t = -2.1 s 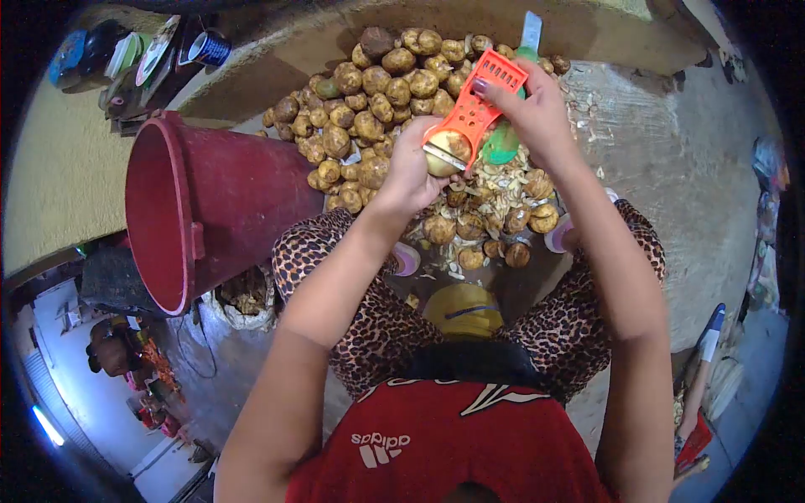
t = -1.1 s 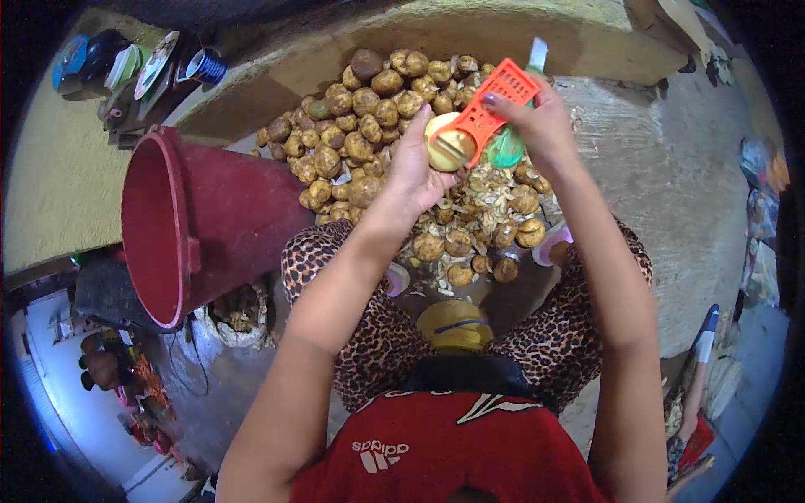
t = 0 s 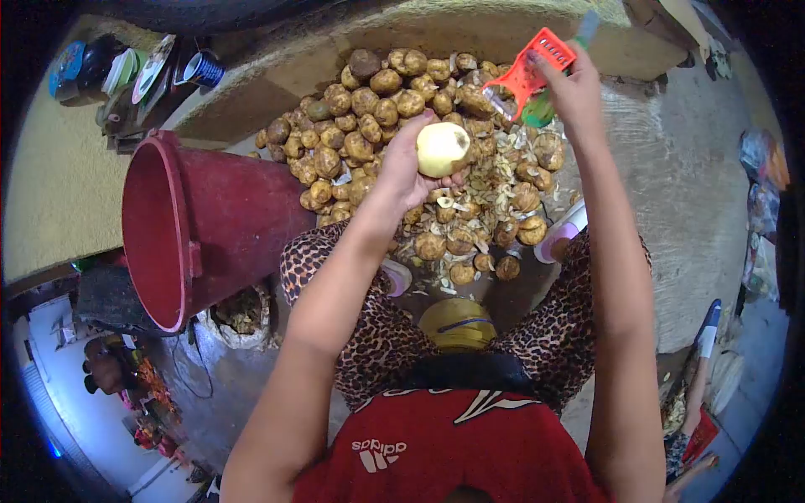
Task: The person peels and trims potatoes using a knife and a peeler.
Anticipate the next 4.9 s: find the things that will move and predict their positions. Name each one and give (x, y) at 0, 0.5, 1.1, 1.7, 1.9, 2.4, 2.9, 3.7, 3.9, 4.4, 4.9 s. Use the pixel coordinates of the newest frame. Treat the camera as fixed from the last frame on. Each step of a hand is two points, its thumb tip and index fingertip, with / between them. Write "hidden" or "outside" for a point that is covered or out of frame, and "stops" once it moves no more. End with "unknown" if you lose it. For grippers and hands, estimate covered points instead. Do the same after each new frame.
orange plastic peeler: (526, 75) (439, 180) (426, 171) (517, 152) (431, 155) (458, 182) (448, 165) (462, 173) (478, 173) (491, 90) (508, 79)
green-handled knife: (577, 47) (436, 141) (434, 141) (433, 133) (433, 124) (439, 121) (441, 125) (463, 133) (473, 122) (521, 108) (560, 60)
mostly peeled potato: (443, 148) (402, 129) (410, 127) (402, 126) (406, 119) (402, 122) (402, 122) (420, 133) (403, 124) (420, 125) (420, 123)
left hand: (424, 114)/(457, 133) (374, 101)/(412, 109) (379, 109)/(403, 110) (380, 103)/(408, 110) (378, 101)/(408, 101) (381, 98)/(409, 101) (382, 97)/(411, 100) (392, 104)/(420, 110) (380, 95)/(410, 105) (396, 94)/(427, 99) (400, 92)/(427, 101)
right hand: (534, 52)/(545, 55) (454, 185)/(446, 172) (449, 176)/(439, 167) (457, 159)/(445, 152) (450, 158)/(447, 155) (450, 175)/(454, 165) (461, 165)/(456, 156) (472, 169)/(470, 159) (475, 162)/(475, 150) (502, 72)/(498, 66) (519, 62)/(523, 57)

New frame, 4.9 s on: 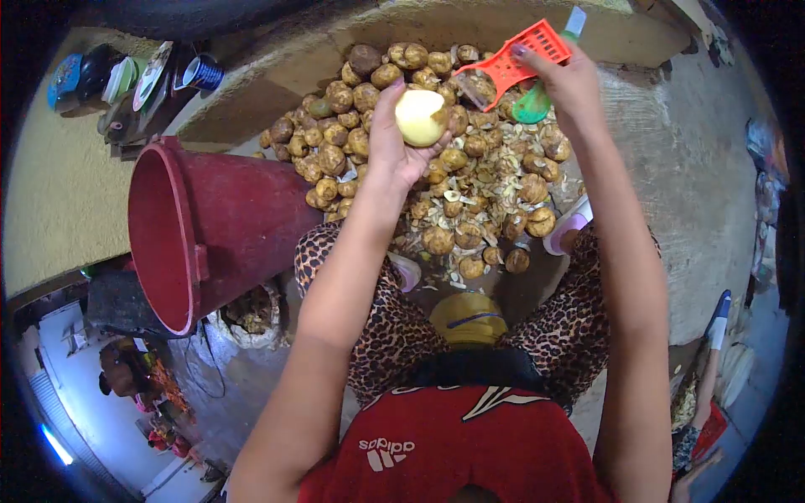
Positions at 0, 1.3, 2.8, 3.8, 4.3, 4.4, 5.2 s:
orange plastic peeler: (509, 68) (461, 99) (489, 69) (476, 87) (559, 39) (525, 57) (524, 48)
green-handled knife: (562, 47) (511, 55) (527, 81) (530, 48) (596, 56) (565, 70) (559, 63)
mostly peeled potato: (421, 117) (429, 129) (418, 121) (437, 120) (407, 113) (413, 111) (435, 127)
left hand: (400, 85)/(428, 94) (413, 96)/(439, 97) (371, 80)/(426, 92) (449, 148)/(461, 101) (424, 148)/(436, 101) (429, 138)/(434, 96) (457, 145)/(456, 114)
right hand: (520, 50)/(525, 45) (465, 79)/(475, 70) (498, 48)/(494, 45) (482, 65)/(486, 56) (568, 26)/(567, 20) (544, 38)/(541, 36) (539, 30)/(535, 27)

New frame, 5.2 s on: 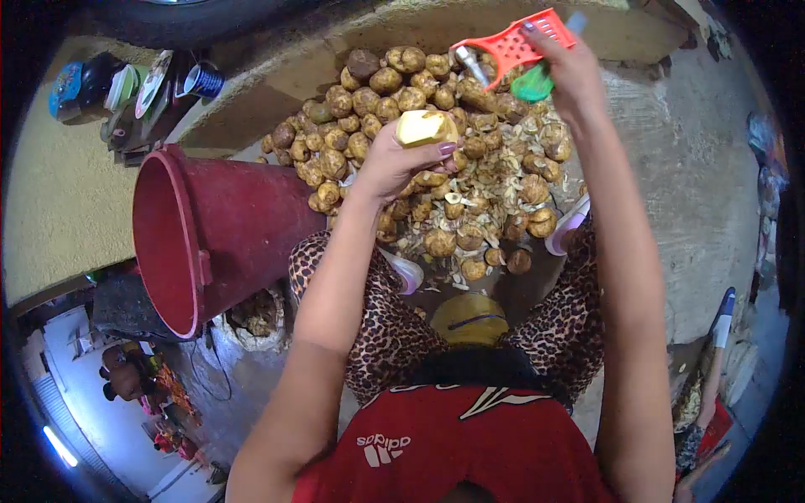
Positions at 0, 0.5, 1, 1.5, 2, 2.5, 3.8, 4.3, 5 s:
orange plastic peeler: (513, 49) (474, 90) (503, 61) (496, 61) (497, 65) (466, 87) (387, 180) (360, 167) (319, 142)
green-handled knife: (548, 63) (512, 87) (540, 72) (533, 77) (527, 80) (505, 70) (432, 161) (397, 168) (300, 135)
mostly peeled potato: (426, 132) (433, 136) (431, 135) (437, 133) (408, 134) (411, 135) hidden hidden hidden
left hand: (447, 149)/(447, 118) (455, 159)/(448, 127) (449, 152)/(454, 129) (422, 132)/(461, 129) (386, 133)/(435, 119) (390, 129)/(437, 112) (386, 198)/(397, 200) (360, 182)/(373, 191) (321, 155)/(323, 163)
right hand: (527, 31)/(523, 28) (482, 63)/(479, 57) (512, 38)/(512, 36) (508, 37)/(499, 35) (506, 45)/(504, 40) (473, 63)/(476, 56) (414, 156)/(406, 146) (418, 135)/(377, 136) (378, 239)/(377, 251)

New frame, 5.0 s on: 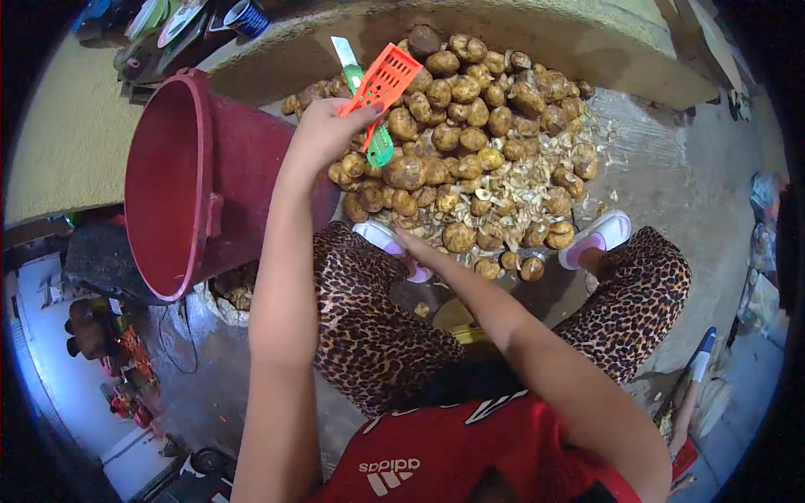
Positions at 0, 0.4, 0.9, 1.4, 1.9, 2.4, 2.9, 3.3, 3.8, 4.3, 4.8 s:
orange plastic peeler: (376, 93) (377, 85) (378, 81) (383, 82) (383, 79) (400, 77) (501, 96) (524, 97) (644, 85) (635, 87) (623, 92)
green-handled knife: (355, 79) (352, 70) (353, 69) (357, 68) (358, 67) (378, 68) (520, 119) (609, 71) (690, 84) (676, 78) (668, 77)
large brown potato: hidden hidden hidden hidden hidden hidden hidden hidden hidden (505, 117) (532, 106)
left hand: (377, 109)/(372, 121) (375, 103)/(368, 113) (378, 101)/(372, 109) (382, 102)/(374, 110) (384, 98)/(375, 105) (400, 96)/(398, 102) (493, 124)/(500, 135) (520, 118)/(519, 127) (502, 123)/(488, 124) (512, 134)/(500, 106) (532, 115)/(511, 75)
right hand: (397, 227)/(390, 240) (364, 238)/(378, 240) (378, 235)/(369, 250) (361, 245)/(377, 250) (372, 240)/(376, 264) (414, 164)/(403, 189) (526, 99)/(502, 101) (584, 79)/(578, 82) (670, 80)/(662, 72) (648, 71)/(647, 80) (637, 75)/(636, 80)

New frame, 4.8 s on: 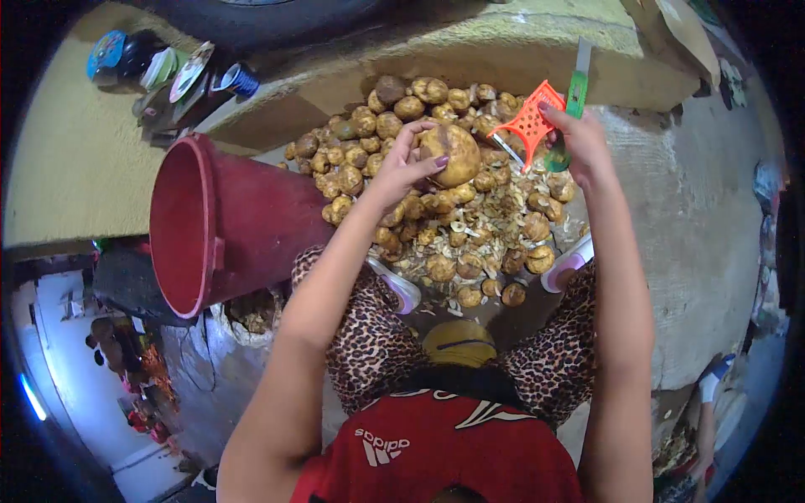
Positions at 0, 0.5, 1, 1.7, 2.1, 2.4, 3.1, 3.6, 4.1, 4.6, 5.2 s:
orange plastic peeler: (531, 123) (532, 148) (522, 149) (518, 156) (509, 161) (490, 166) (493, 191) (495, 191) (487, 197) (495, 189) (504, 194)
green-handled knife: (576, 96) (556, 99) (532, 101) (528, 106) (512, 112) (476, 135) (463, 151) (466, 144) (466, 140) (482, 131) (470, 155)
large brown potato: (449, 155) (441, 132) (456, 135) (462, 139) (447, 130) (441, 131) (427, 140) (429, 139) (432, 139) (414, 129) (420, 142)
left hand: (446, 163)/(433, 132) (449, 159)/(426, 105) (463, 160)/(435, 121) (469, 152)/(434, 118) (452, 139)/(448, 115) (458, 153)/(437, 117) (442, 171)/(424, 126) (450, 165)/(423, 125) (446, 160)/(415, 123) (436, 155)/(404, 114) (428, 167)/(418, 123)
right hand: (542, 105)/(545, 109) (539, 121)/(544, 97) (526, 127)/(525, 102) (523, 131)/(528, 106) (514, 139)/(505, 112) (492, 151)/(481, 129) (492, 156)/(479, 140) (496, 156)/(487, 141) (487, 163)/(483, 154) (499, 158)/(493, 144) (497, 162)/(478, 137)

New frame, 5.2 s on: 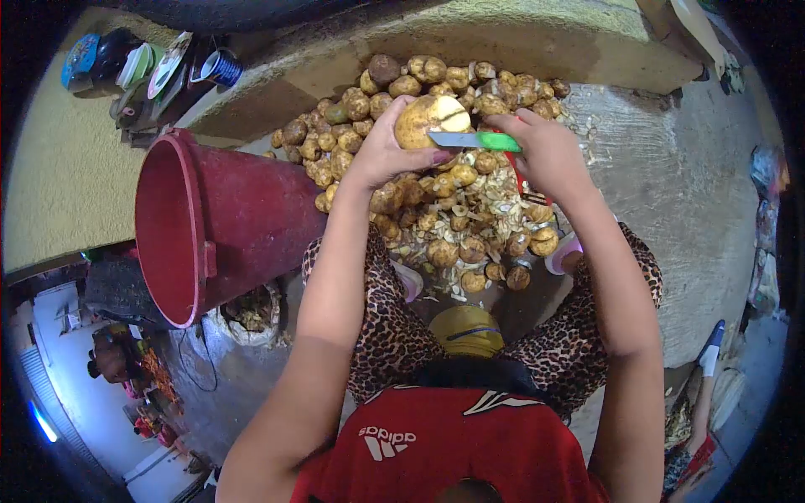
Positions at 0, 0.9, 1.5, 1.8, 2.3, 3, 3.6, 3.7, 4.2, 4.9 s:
orange plastic peeler: (523, 184) (515, 191) (519, 183) (527, 195) (546, 217) (541, 225) (522, 203) (529, 199) (534, 185) (542, 193)
green-handled knife: (485, 141) (475, 145) (478, 134) (488, 140) (502, 150) (499, 162) (491, 148) (494, 149) (499, 131) (504, 151)
large brown potato: (431, 127) (430, 144) (436, 145) (441, 149) (432, 135) (438, 152) (432, 139) (425, 127) (435, 131) (438, 154)
left hand: (443, 156)/(428, 106) (440, 174)/(429, 120) (447, 176)/(434, 113) (437, 174)/(437, 118) (431, 157)/(427, 107) (427, 170)/(439, 117) (426, 153)/(426, 107) (424, 147)/(420, 100) (439, 163)/(433, 101) (427, 184)/(448, 124)
right hand: (514, 148)/(494, 121) (503, 143)/(487, 127) (506, 141)/(491, 122) (509, 166)/(492, 155) (515, 196)/(500, 191) (516, 204)/(502, 203) (515, 174)/(495, 164) (522, 168)/(505, 155) (530, 149)/(516, 137) (531, 164)/(511, 155)

